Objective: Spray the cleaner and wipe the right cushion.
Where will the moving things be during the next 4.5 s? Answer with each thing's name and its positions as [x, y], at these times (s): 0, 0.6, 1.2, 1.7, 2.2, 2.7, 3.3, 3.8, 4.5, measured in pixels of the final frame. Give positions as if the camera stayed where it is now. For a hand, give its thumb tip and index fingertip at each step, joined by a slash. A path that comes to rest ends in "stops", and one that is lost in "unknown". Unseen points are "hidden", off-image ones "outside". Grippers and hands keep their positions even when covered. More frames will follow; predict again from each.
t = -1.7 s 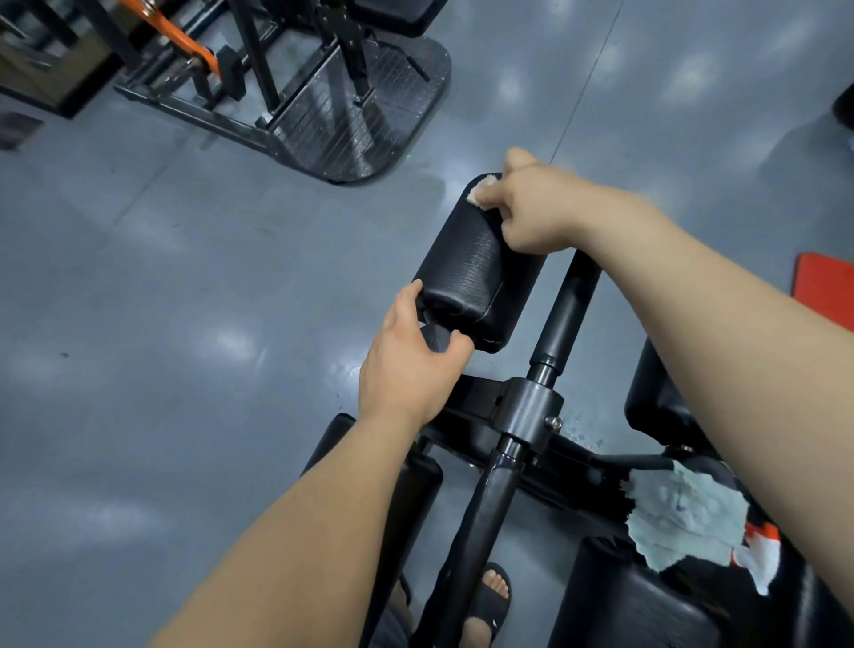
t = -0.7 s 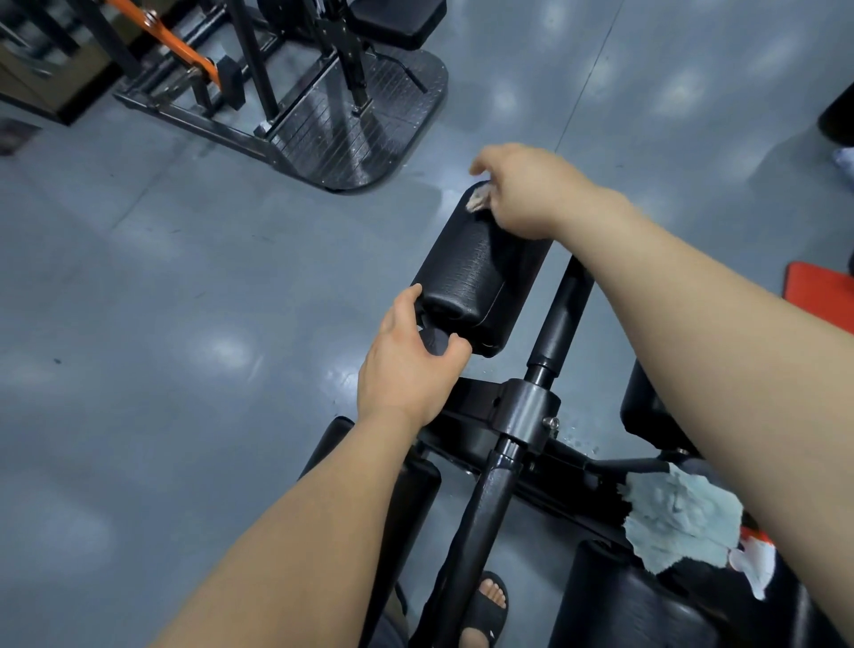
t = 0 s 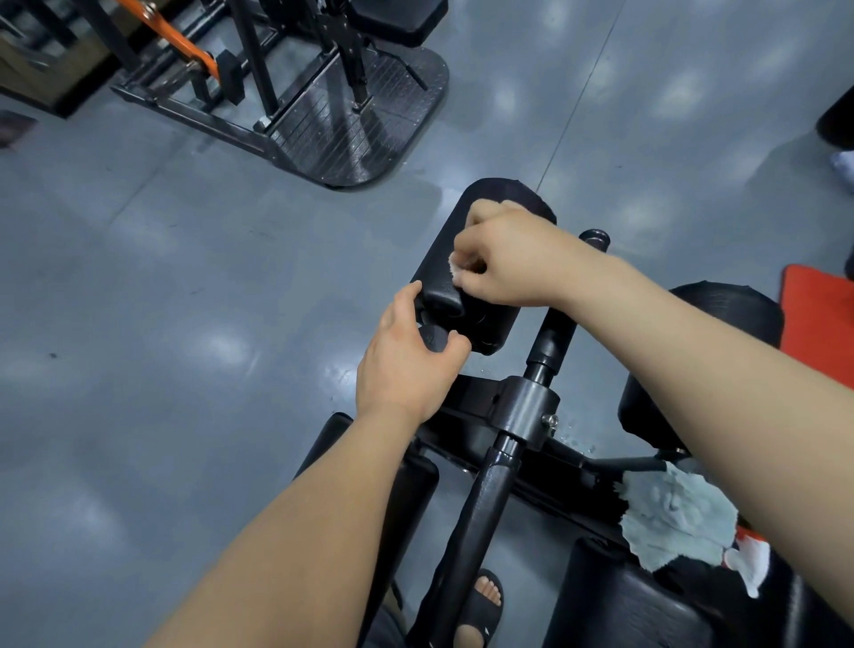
crumpled white tissue: [455, 269] [508, 226] [481, 214] [487, 203] [459, 241] [472, 249] [498, 202] [504, 178] [501, 191]
left hand: [458, 332]/[418, 281] [459, 331]/[418, 282] [458, 333]/[418, 283] [457, 332]/[417, 282] [455, 331]/[416, 279] [454, 330]/[414, 285] [463, 319]/[420, 285] [487, 315]/[410, 282] [490, 306]/[416, 276]
right hand: [461, 272]/[463, 276] [501, 179]/[510, 178] [476, 224]/[499, 213] [501, 191]/[475, 197] [463, 231]/[481, 244] [491, 242]/[464, 238] [506, 188]/[495, 194] [507, 177]/[501, 178] [519, 187]/[500, 183]

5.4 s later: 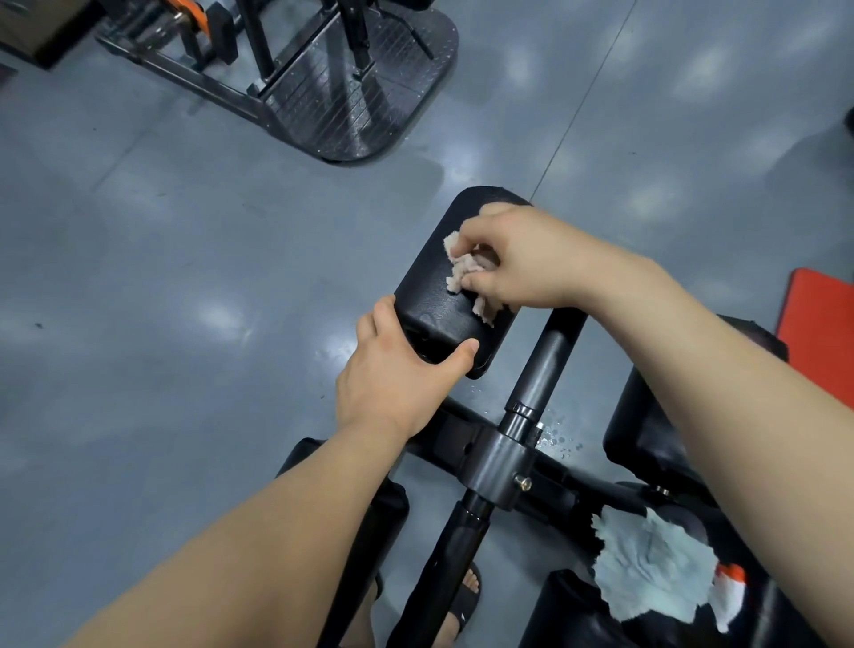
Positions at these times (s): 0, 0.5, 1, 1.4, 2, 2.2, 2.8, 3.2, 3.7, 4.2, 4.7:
crumpled white tissue: [467, 271] [463, 266] [481, 232] [485, 205] [458, 247] [486, 202] [469, 211] [452, 259] [478, 209] [491, 216] [478, 235]
left hand: [475, 339]/[398, 300] [475, 342]/[396, 298] [475, 344]/[395, 297] [476, 343]/[397, 296] [457, 335]/[393, 290] [459, 335]/[394, 290] [463, 339]/[401, 298] [462, 341]/[404, 301] [466, 342]/[405, 301] stops
right hand: [465, 279]/[456, 263] [451, 267]/[464, 251] [471, 213]/[493, 204] [484, 209]/[488, 187] [469, 255]/[462, 249] [492, 197]/[477, 185] [461, 217]/[464, 211] [466, 277]/[454, 257] [474, 214]/[489, 206] [485, 206]/[505, 191] [475, 244]/[483, 222]

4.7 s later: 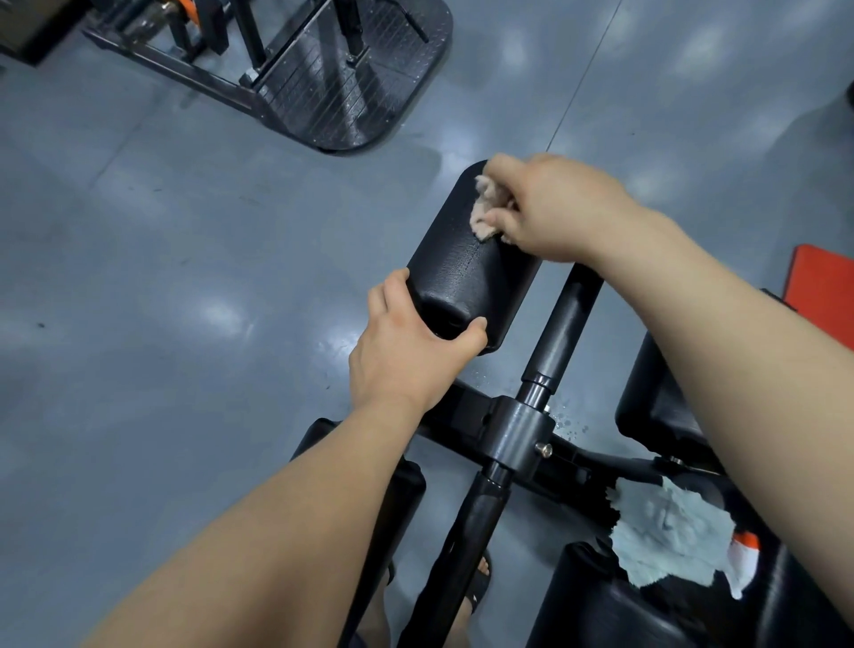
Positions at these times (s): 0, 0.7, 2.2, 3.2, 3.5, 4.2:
crumpled white tissue: [487, 208] [467, 267] [508, 177] [514, 170] [477, 244] [479, 227]
right hand: [484, 218]/[492, 195] [474, 273]/[475, 252] [509, 157]/[515, 146] [514, 148]/[531, 147] [475, 233]/[486, 227] [474, 217]/[494, 216]

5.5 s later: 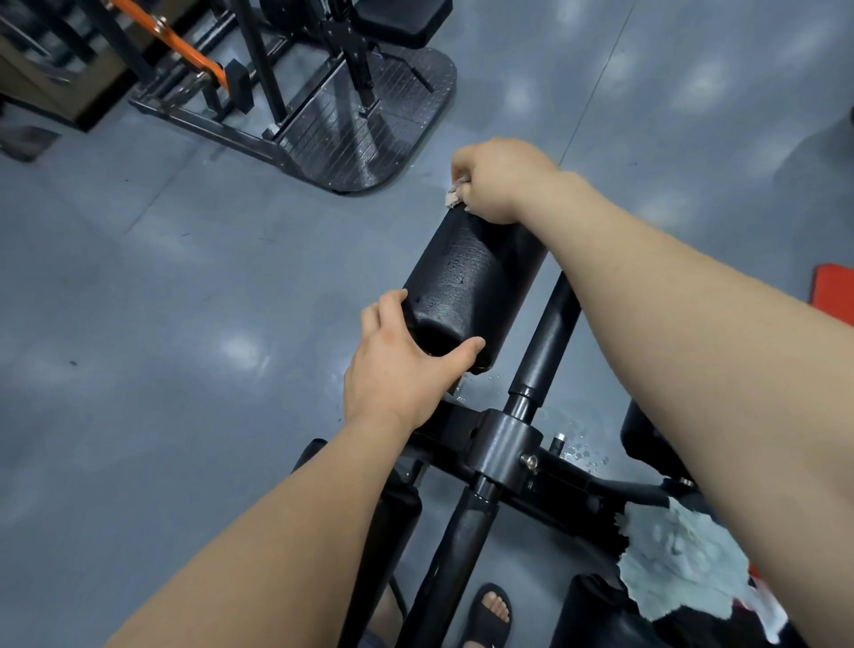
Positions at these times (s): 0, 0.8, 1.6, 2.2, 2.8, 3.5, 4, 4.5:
crumpled white tissue: [455, 196] [446, 241] [442, 274] [442, 287] [453, 293] [446, 283] [478, 206] [480, 215]
right hand: [466, 190]/[459, 188] [450, 234]/[454, 229] [442, 279]/[448, 256] [442, 293]/[451, 269] [451, 306]/[462, 282] [449, 288]/[452, 273] [485, 204]/[490, 204] [507, 228]/[499, 217]

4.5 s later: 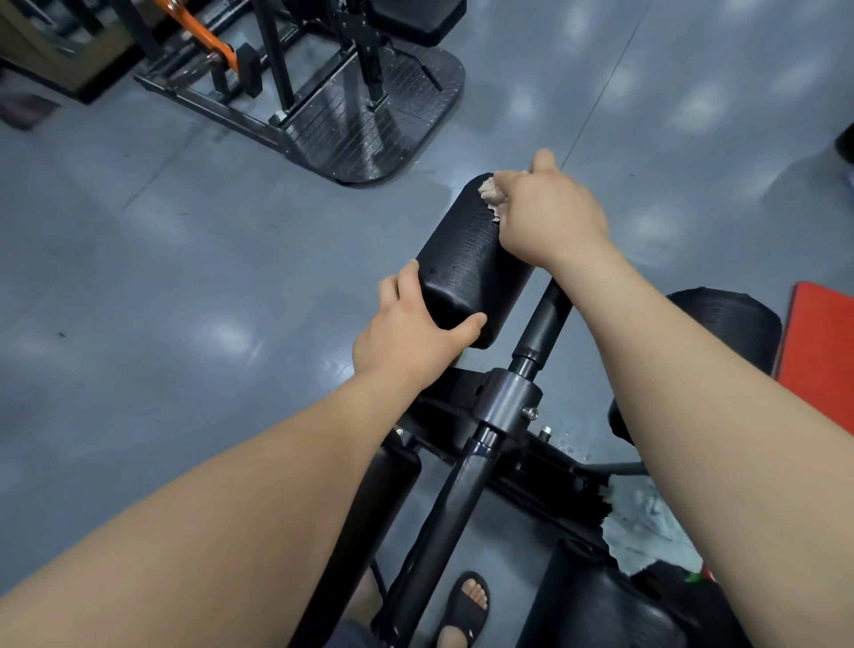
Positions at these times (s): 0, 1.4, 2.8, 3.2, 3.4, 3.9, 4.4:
crumpled white tissue: [492, 196] [446, 266] [507, 177] [468, 227] [488, 200] [457, 225] [500, 198]
left hand: [483, 311]/[414, 257] [481, 311]/[409, 287] [468, 294]/[410, 270] stops
right hand: [517, 209]/[510, 200] [459, 268]/[429, 266] [524, 173]/[501, 164] [494, 237]/[466, 230] [513, 195]/[486, 192] [479, 236]/[456, 225] [513, 168]/[521, 156]

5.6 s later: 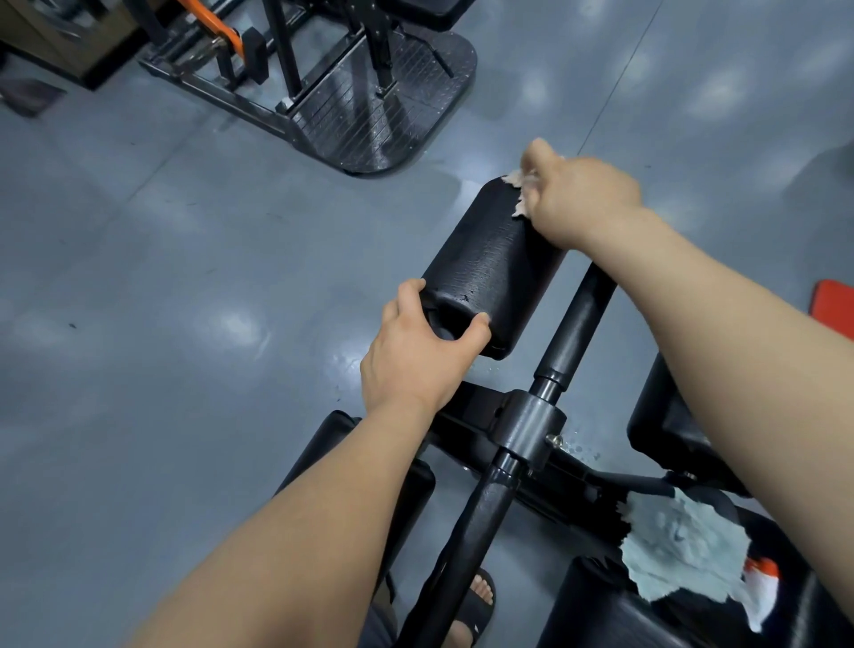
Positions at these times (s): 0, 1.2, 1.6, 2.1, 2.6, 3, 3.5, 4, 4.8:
crumpled white tissue: [519, 190] [483, 265] [472, 292] [500, 240] [460, 278] [462, 278] [461, 269] [498, 224] [533, 203]
right hand: [537, 177]/[541, 173] [485, 277]/[479, 255] [484, 294]/[470, 280] [509, 235]/[512, 228] [457, 292]/[451, 282] [457, 282]/[467, 277] [451, 268]/[473, 259] [509, 223]/[508, 213] [572, 198]/[539, 195]

